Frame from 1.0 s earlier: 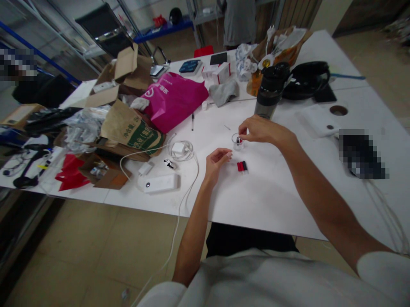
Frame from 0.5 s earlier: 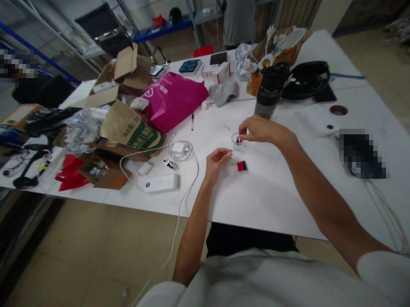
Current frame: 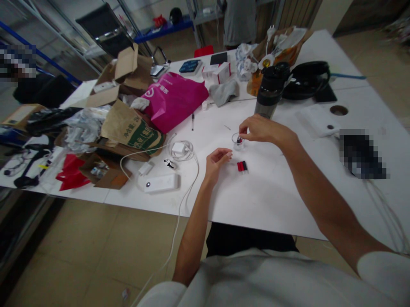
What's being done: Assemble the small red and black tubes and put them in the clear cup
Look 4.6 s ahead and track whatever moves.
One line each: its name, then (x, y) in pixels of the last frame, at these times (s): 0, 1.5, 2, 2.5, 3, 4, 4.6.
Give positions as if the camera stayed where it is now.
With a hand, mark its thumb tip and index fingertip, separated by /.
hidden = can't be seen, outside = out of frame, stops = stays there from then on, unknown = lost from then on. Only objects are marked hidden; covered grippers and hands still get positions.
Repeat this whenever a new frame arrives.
small red tube: (239, 167) (239, 166) (244, 160) (245, 160) (244, 158) (238, 153) (236, 153)
left hand: (232, 153)/(230, 153) (243, 175)/(241, 160) (248, 170)/(246, 154) (245, 165)/(246, 159) (244, 165)/(243, 158) (233, 155)/(232, 152) (231, 154)/(230, 152)
right hand: (235, 138)/(240, 137) (255, 153)/(254, 154) (249, 158)/(246, 157) (250, 159)/(251, 158) (249, 158)/(248, 156) (279, 149)/(279, 148) (282, 150)/(281, 152)

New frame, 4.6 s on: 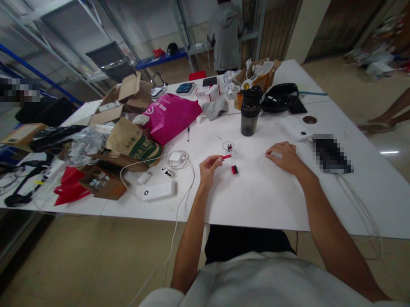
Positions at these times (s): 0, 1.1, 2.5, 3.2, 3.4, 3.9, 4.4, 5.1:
small red tube: (226, 157) (235, 162) (237, 163) (237, 163) (237, 164) (238, 162) (226, 144) (226, 131)
left hand: (222, 158)/(222, 158) (232, 163)/(230, 162) (232, 165)/(232, 162) (233, 165)/(232, 163) (233, 166)/(233, 163) (235, 167)/(234, 165) (228, 162)/(229, 160) (217, 154)/(217, 154)
right hand: (267, 154)/(267, 156) (242, 163)/(242, 161) (243, 160)/(243, 168) (243, 162)/(243, 164) (244, 162)/(244, 164) (244, 160)/(245, 163) (224, 137)/(228, 142) (221, 127)/(226, 129)

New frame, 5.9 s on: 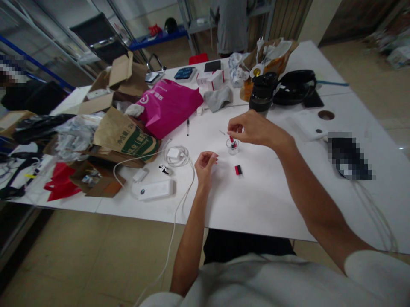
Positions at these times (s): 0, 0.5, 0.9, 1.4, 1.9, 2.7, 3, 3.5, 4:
small red tube: (231, 139) (232, 144) (233, 146) (233, 148) (232, 149) (233, 148) (234, 149) hidden hidden
left hand: (216, 154)/(214, 156) (217, 154)/(215, 156) (217, 154)/(216, 156) (218, 154)/(216, 156) (217, 154)/(217, 157) (217, 154)/(217, 157) (223, 156)/(221, 158) (242, 178)/(238, 163) (243, 182)/(241, 168)
right hand: (226, 134)/(231, 136) (228, 139)/(233, 140) (234, 142)/(234, 145) (233, 145)/(232, 147) (233, 146)/(232, 147) (233, 145)/(233, 146) (234, 138)/(234, 141) (277, 153)/(275, 150) (279, 157)/(279, 160)

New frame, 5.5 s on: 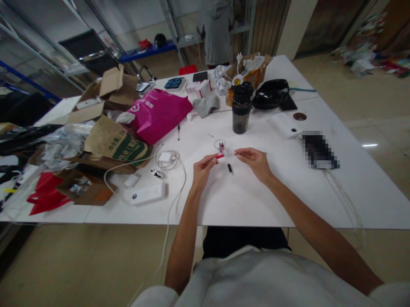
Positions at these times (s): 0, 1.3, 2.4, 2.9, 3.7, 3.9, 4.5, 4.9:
small red tube: (220, 156) (227, 161) (228, 162) (225, 160) (227, 162) stops
left hand: (217, 160)/(217, 155) (224, 164)/(223, 161) (224, 164)/(223, 162) (220, 160)/(221, 162) (224, 164)/(223, 162) (223, 162)/(222, 160) (225, 164)/(224, 162) (225, 165)/(224, 162)
right hand: (236, 158)/(237, 152) (231, 164)/(231, 161) (233, 159)/(234, 169) (231, 163)/(231, 160) (233, 160)/(234, 166) (233, 161)/(233, 161) stops

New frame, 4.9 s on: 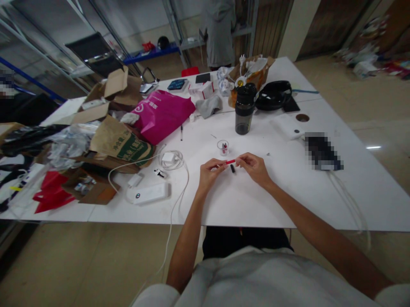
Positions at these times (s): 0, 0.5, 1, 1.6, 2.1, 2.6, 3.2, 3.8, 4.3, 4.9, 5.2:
small red tube: (231, 162) (220, 157) (212, 142) (217, 133) (220, 142) (220, 146) stops
left hand: (228, 165)/(227, 162) (223, 161)/(221, 157) (215, 156)/(214, 153) (213, 154)/(214, 153) (213, 154)/(214, 155) (213, 154)/(214, 156) (214, 154)/(215, 156) (215, 154)/(215, 156) (215, 154)/(216, 156) (219, 156)/(219, 158) (236, 172)/(230, 162)
right hand: (235, 160)/(237, 162) (221, 153)/(222, 154) (209, 137)/(210, 139) (215, 129)/(216, 130) (221, 138)/(219, 140) (221, 142)/(219, 144) (222, 144)/(220, 146) (222, 144)/(220, 147) (221, 141)/(219, 144) (251, 120)/(250, 121) (266, 147)/(270, 144)

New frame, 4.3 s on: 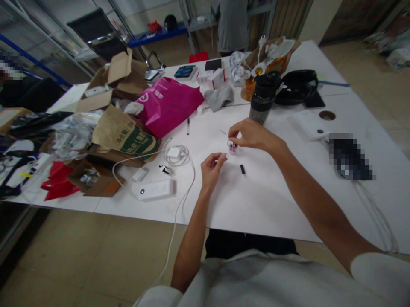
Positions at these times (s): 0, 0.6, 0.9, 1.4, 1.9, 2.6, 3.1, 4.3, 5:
small black tube: (243, 170) (243, 170) (243, 170) (242, 169) (235, 156) (234, 154) (247, 163) stops
small metal plug tip: (286, 157) (286, 157) (286, 157) hidden hidden (289, 152) (258, 162) (254, 165) (254, 164)
left hand: (225, 154)/(226, 156) (230, 157)/(229, 158) (247, 174)/(241, 162) (247, 179)/(244, 165) (240, 166)/(234, 149) (235, 162)/(233, 155) (244, 167)/(242, 161) stops
right hand: (232, 139)/(230, 142) (273, 117)/(271, 118) (284, 148)/(289, 145) (281, 155)/(283, 156) (282, 154)/(287, 156) (290, 145)/(293, 142) (259, 167)/(260, 161) (254, 170)/(254, 166) (255, 166)/(254, 164)

